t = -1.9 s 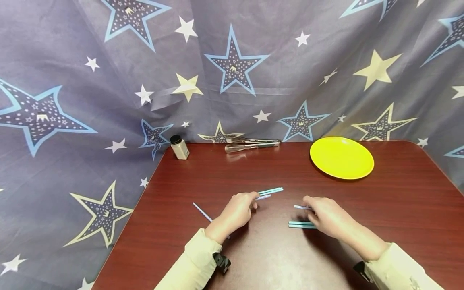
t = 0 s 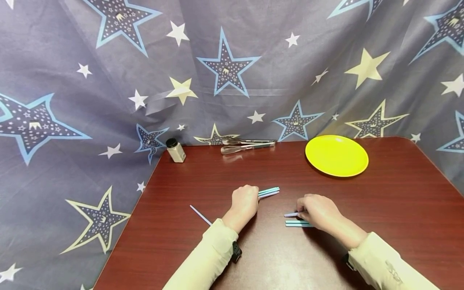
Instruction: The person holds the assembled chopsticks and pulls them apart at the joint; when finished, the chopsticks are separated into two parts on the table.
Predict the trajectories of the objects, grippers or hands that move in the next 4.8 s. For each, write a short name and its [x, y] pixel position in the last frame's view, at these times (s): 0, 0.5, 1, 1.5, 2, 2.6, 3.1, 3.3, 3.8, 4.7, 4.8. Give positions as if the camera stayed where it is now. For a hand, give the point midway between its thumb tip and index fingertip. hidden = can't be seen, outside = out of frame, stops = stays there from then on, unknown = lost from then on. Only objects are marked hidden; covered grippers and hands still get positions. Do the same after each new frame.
light blue chopstick tip half: [199, 213] [199, 213] [199, 213] [199, 213] [199, 213] [199, 213] hidden hidden hidden [207, 226] [207, 226]
light blue chopstick handle half: hidden hidden hidden hidden hidden [219, 232] [219, 232] [219, 232] [219, 232] [228, 233] [228, 234]
left hand: [252, 197] [250, 196] [252, 192] [253, 192] [250, 192] [234, 201] [214, 207] [206, 207] [194, 215] [198, 224] [198, 226]
right hand: [294, 214] [295, 215] [295, 216] [296, 217] [294, 217] [282, 213] [262, 220] [253, 225] [231, 231] [227, 240] [228, 241]

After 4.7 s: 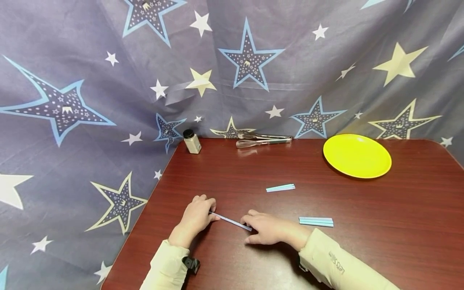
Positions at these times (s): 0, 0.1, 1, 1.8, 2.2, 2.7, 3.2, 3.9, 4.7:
light blue chopstick tip half: [220, 217] [221, 217] [226, 211] [236, 214] [238, 214] [239, 215] [240, 209] [254, 200] [273, 187]
light blue chopstick handle half: [241, 226] [242, 226] [246, 219] [250, 215] [252, 215] [254, 215] [271, 210] [297, 205] [311, 205]
left hand: [212, 215] [212, 216] [214, 208] [236, 217] [242, 217] [243, 216] [237, 210] [248, 200] [261, 189]
right hand: [240, 232] [240, 233] [242, 221] [241, 216] [245, 217] [246, 216] [261, 210] [288, 204] [307, 206]

